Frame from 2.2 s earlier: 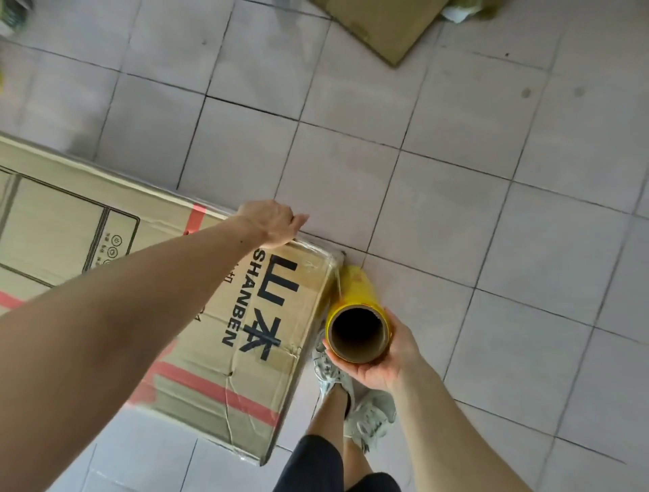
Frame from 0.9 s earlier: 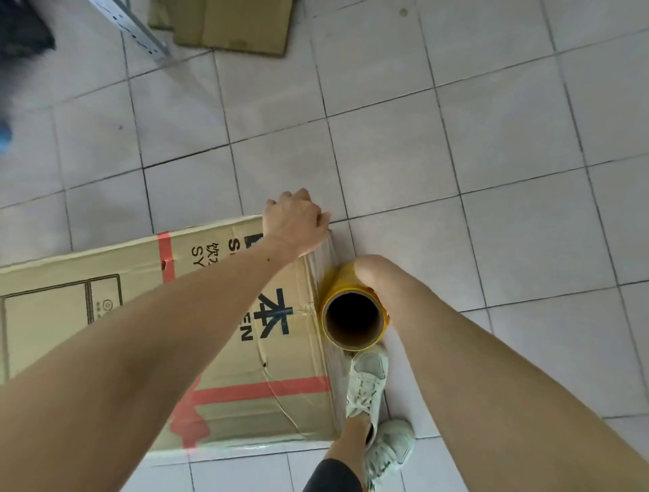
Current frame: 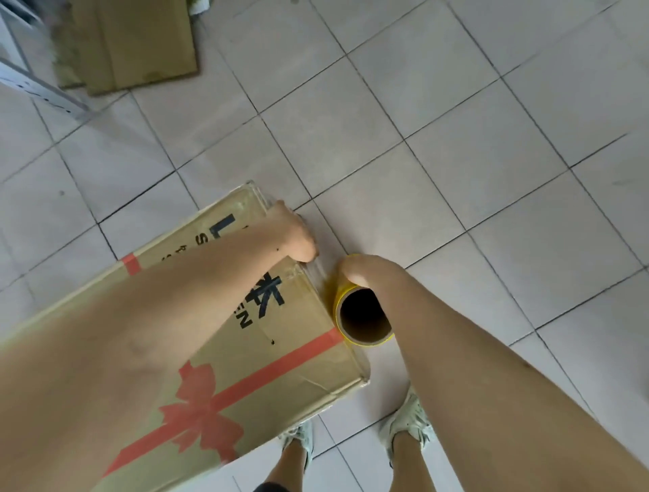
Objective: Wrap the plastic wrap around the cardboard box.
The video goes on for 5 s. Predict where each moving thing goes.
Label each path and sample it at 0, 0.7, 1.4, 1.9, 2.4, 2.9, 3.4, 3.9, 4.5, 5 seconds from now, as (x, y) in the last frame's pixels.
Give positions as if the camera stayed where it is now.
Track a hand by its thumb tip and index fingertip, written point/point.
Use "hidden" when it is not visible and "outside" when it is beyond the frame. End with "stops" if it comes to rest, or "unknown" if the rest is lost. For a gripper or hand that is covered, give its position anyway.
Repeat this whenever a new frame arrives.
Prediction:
yellow roll of plastic wrap: (361, 304) (395, 353) (395, 410) (345, 425) (309, 456) (295, 446) (254, 463) (279, 467) (275, 455) (245, 462)
left hand: (309, 248)/(300, 236) (334, 265)/(310, 244) (361, 309)/(330, 289) (392, 391)/(352, 372) (391, 371)/(357, 359) (337, 406)/(360, 366) (338, 405)/(357, 366) outside/(274, 460) outside/(283, 468) outside
right hand: (344, 266)/(352, 273) (416, 351)/(404, 373) (406, 390)/(389, 411) (377, 437)/(369, 439) (329, 461)/(283, 466) (342, 440)/(334, 433) outside/(264, 478) (306, 450)/(300, 444) (311, 413)/(295, 396) (290, 431)/(292, 407)

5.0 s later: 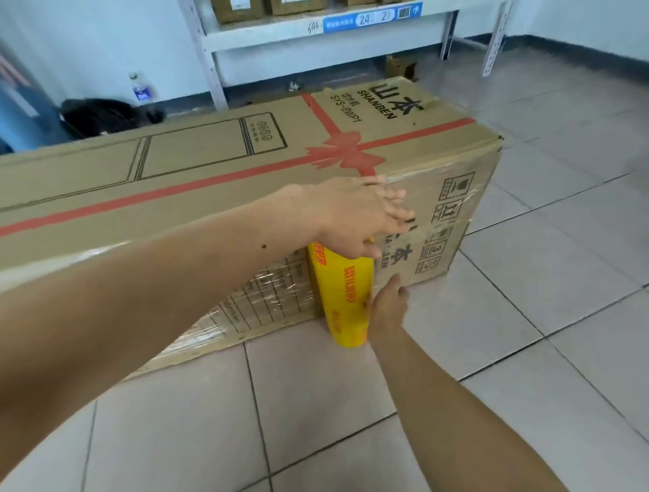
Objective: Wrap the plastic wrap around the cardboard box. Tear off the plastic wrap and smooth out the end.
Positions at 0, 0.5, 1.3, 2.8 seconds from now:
yellow roll of plastic wrap: (344, 284) (292, 295) (254, 299) (234, 315)
left hand: (384, 252)/(416, 220) (340, 268)/(377, 233) (289, 256)/(271, 168) (244, 287)/(246, 268)
right hand: (394, 276)/(387, 282) (345, 311)/(332, 325) (299, 301)/(292, 321) (255, 202)/(261, 208)

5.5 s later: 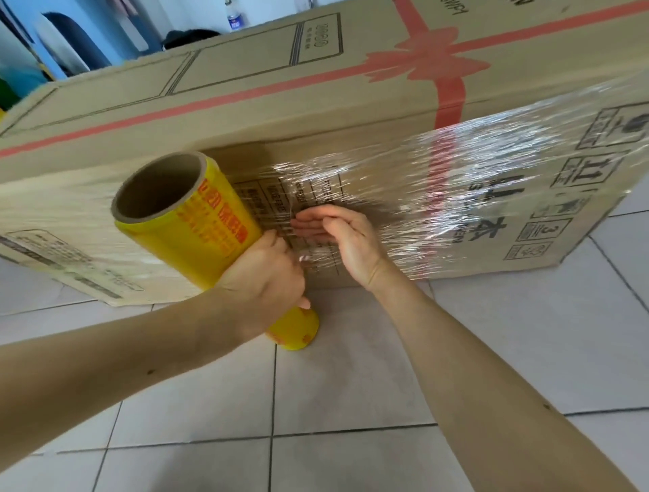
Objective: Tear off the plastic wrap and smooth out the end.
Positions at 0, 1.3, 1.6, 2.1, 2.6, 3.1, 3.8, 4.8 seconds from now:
left hand: (303, 291)/(280, 263) (320, 320)/(311, 270) (314, 322)/(312, 289) (319, 333)/(317, 295) (325, 330)/(321, 299) (319, 325)/(315, 291) (331, 339)/(319, 313) (349, 243)/(339, 254)
right hand: (325, 223)/(300, 215) (338, 255)/(316, 251) (338, 251)/(318, 251) (339, 269)/(319, 266) (345, 280)/(326, 275) (347, 284)/(328, 282) (337, 286)/(320, 284) (297, 211)/(278, 214)

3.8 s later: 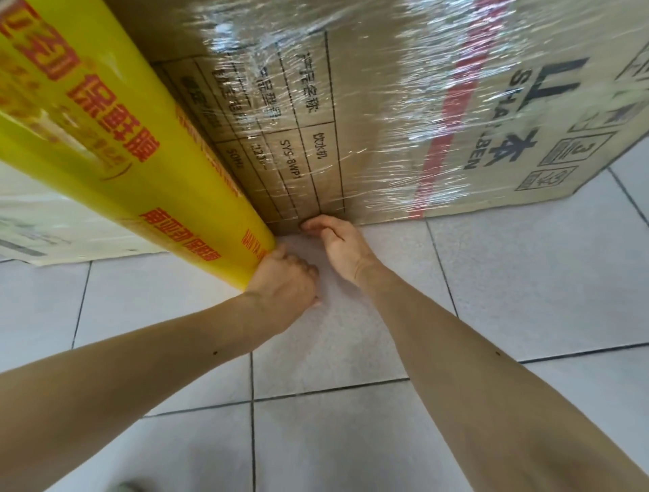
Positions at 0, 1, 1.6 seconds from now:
left hand: (315, 292)/(299, 263) (335, 174)/(322, 190) (340, 101)/(314, 109)
right hand: (321, 230)/(299, 229) (263, 117)/(235, 123) (391, 69)/(374, 63)

